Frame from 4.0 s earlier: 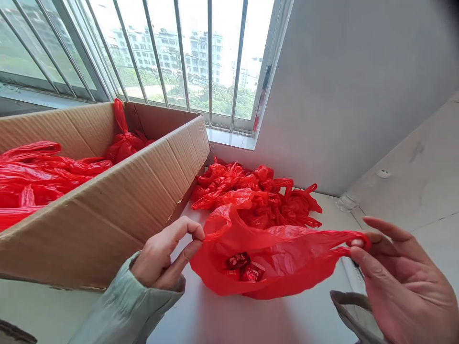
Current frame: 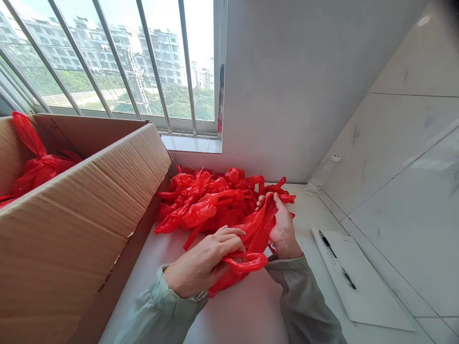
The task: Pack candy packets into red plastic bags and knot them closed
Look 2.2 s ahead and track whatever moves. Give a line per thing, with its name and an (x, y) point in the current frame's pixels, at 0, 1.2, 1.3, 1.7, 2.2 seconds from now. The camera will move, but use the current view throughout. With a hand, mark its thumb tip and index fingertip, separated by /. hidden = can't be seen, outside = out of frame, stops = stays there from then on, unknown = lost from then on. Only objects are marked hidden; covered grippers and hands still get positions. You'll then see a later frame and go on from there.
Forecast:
red plastic bag with candy: (247, 244) (238, 273) (233, 276) (235, 281) (232, 273)
left hand: (238, 263)/(250, 260) (244, 230)/(245, 260) (243, 229)/(249, 247) (240, 287)/(238, 293) (224, 237)/(222, 254)
right hand: (274, 191)/(267, 201) (257, 225)/(256, 224) (253, 245)/(251, 246) (254, 260)/(234, 231) (241, 240)/(231, 244)

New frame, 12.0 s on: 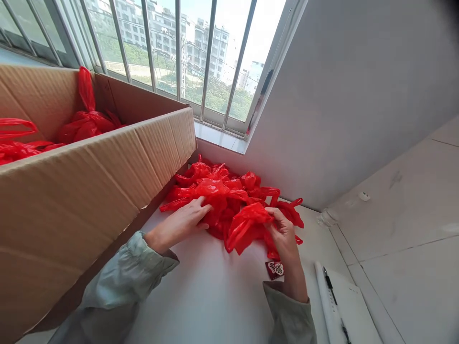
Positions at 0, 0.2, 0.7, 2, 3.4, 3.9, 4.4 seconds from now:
red plastic bag with candy: (249, 226) (236, 274) (216, 313) (230, 289) (214, 308) (230, 325) (223, 297)
left hand: (207, 222)/(212, 218) (204, 232)/(208, 233) (196, 306)/(226, 276) (196, 255)/(192, 258) (168, 259)/(175, 243) unknown
right hand: (262, 217)/(258, 214) (247, 250)/(238, 242) (221, 304)/(225, 286) (282, 281)/(285, 268) (246, 338)/(251, 294) outside (250, 315)/outside

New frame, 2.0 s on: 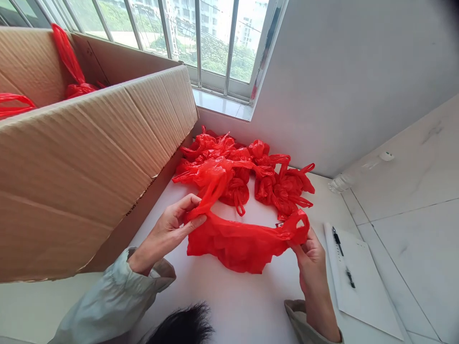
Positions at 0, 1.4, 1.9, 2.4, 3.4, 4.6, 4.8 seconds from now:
red plastic bag with candy: (240, 241) (227, 254) (242, 267) (234, 247) (236, 260) (235, 252) (234, 250)
left hand: (206, 214)/(202, 217) (178, 215)/(183, 203) unknown
right hand: (288, 234)/(291, 224) (256, 276)/(259, 245) (245, 297)/(246, 281) (259, 259)/(273, 281) (266, 258)/(251, 257) (245, 253)/(242, 235) (251, 258)/(242, 250)

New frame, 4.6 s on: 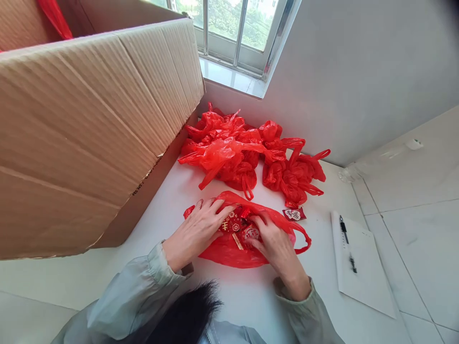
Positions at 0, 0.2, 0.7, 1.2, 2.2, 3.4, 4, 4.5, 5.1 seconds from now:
red plastic bag with candy: (240, 234) (241, 232) (249, 235) (239, 234) (240, 229) (242, 231) (241, 228) stops
dark red candy packet with white label: (293, 214) (293, 214) (296, 215) (285, 244) hidden hidden hidden hidden hidden
left hand: (218, 226)/(234, 211) (220, 221)/(234, 217) (214, 226)/(225, 234) (197, 224)/(209, 224) (227, 228)/(234, 226) unknown
right hand: (250, 236)/(247, 219) (259, 241)/(249, 233) (293, 211)/(299, 210) (289, 248)/(291, 235) (249, 216)/(248, 209) (255, 216)/(249, 206) (255, 208)/(253, 207) (256, 206)/(253, 204) (257, 212)/(247, 203)

